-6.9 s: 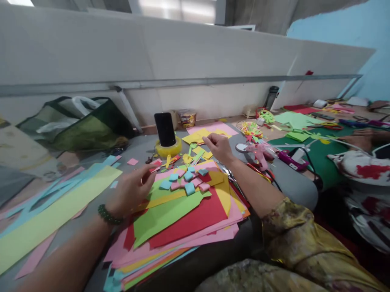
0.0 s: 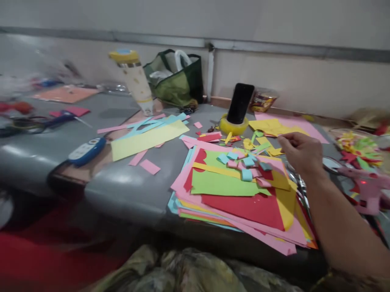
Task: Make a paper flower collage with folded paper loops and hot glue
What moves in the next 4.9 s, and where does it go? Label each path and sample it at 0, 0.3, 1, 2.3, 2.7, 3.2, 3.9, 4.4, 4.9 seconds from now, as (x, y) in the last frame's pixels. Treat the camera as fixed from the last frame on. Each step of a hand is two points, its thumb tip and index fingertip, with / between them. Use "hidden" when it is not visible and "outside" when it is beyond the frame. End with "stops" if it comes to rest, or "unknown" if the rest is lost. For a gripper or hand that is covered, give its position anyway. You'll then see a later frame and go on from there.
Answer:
green paper offcut: (224, 183) (224, 183) (224, 183) (224, 183) (233, 185) (236, 164) (234, 171) (236, 173) (236, 175)
yellow paper circle: hidden hidden hidden hidden hidden (235, 178) (229, 179) (230, 180) (244, 199)
long yellow paper strip: (235, 174) (235, 174) (235, 174) (236, 173) (241, 173) (252, 167) (243, 168) stops
right hand: (278, 138)/(276, 142) (280, 138)/(279, 142) (288, 135)/(283, 138) (278, 195)/(283, 183) (285, 184)/(297, 186) (278, 183)/(288, 183) (239, 192)/(229, 185) (239, 192)/(230, 187) (256, 211)/(245, 208)

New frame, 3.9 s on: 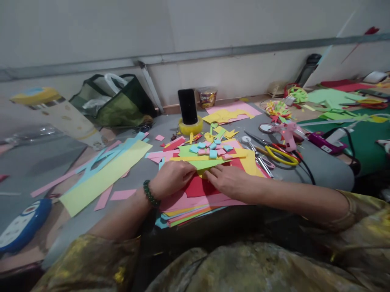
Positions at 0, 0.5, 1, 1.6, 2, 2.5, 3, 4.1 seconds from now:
green paper offcut: (201, 164) (203, 165) (204, 166) (200, 163) (222, 173) stops
yellow paper circle: (202, 173) (203, 173) (217, 182) (209, 179) (200, 167) (211, 169) (209, 176) (208, 175)
left hand: (192, 172)/(194, 176) (193, 171)/(192, 178) (195, 176)/(193, 182) (207, 175)/(207, 181) (201, 162)/(192, 173) (196, 170)/(209, 169) (198, 186)/(206, 187) (206, 181)/(204, 181)
right hand: (214, 179)/(205, 177) (213, 178)/(207, 178) (227, 186)/(221, 188) (218, 175)/(213, 170) (218, 180)/(228, 188) (225, 164)/(221, 158) (231, 177)/(217, 174) (271, 153)/(273, 160)

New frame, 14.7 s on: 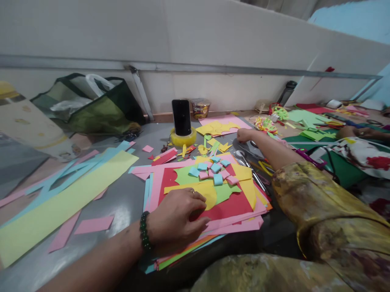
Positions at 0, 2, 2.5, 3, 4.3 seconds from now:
left hand: (207, 218)/(200, 223) (207, 217)/(203, 220) (207, 216)/(204, 218) (208, 217)/(203, 220) (212, 226)/(203, 219)
right hand: (233, 145)/(235, 142) (337, 285)/outside (264, 151)/(261, 155) (251, 153)/(251, 150) unknown

